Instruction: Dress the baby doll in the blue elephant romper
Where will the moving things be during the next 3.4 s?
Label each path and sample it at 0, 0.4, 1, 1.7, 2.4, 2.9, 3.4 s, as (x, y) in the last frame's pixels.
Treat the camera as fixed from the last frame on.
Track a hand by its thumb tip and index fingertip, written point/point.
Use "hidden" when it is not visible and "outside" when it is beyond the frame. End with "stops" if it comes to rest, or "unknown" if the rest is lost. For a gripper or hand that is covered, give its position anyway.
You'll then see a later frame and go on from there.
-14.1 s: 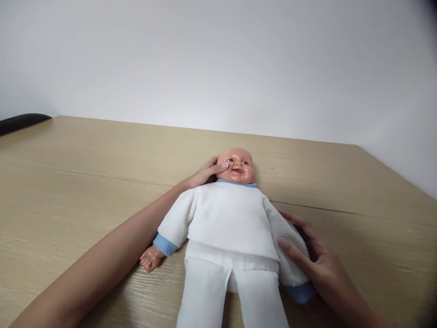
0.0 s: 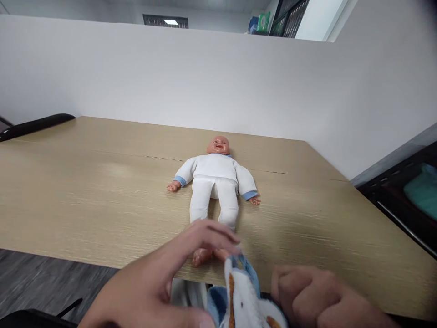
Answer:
blue elephant romper: hidden (287, 224) (265, 173) (241, 178) (234, 174) (240, 179) (235, 182)

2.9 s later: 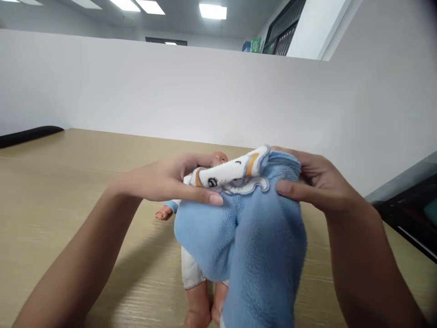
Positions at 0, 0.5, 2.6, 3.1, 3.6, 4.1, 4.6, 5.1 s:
blue elephant romper: (246, 223) (239, 228) (249, 222) (240, 221) (241, 212) (233, 276) (222, 288) (221, 250)
left hand: (226, 199)/(227, 187) (232, 216)/(235, 190) (207, 280)/(235, 238) (200, 281)/(231, 249) (213, 239)/(212, 227) (223, 278)/(227, 251) (207, 260)/(204, 255) unknown

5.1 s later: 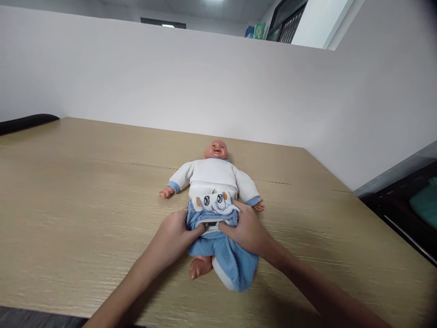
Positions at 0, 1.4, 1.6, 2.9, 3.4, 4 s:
blue elephant romper: (222, 234) (209, 281) (207, 281) (215, 255) (220, 247) (222, 240)
right hand: (222, 222)/(221, 217) (211, 268)/(212, 256) (210, 269)/(211, 256) (212, 257)/(208, 234) (232, 230)/(230, 222) (248, 218)/(244, 215)

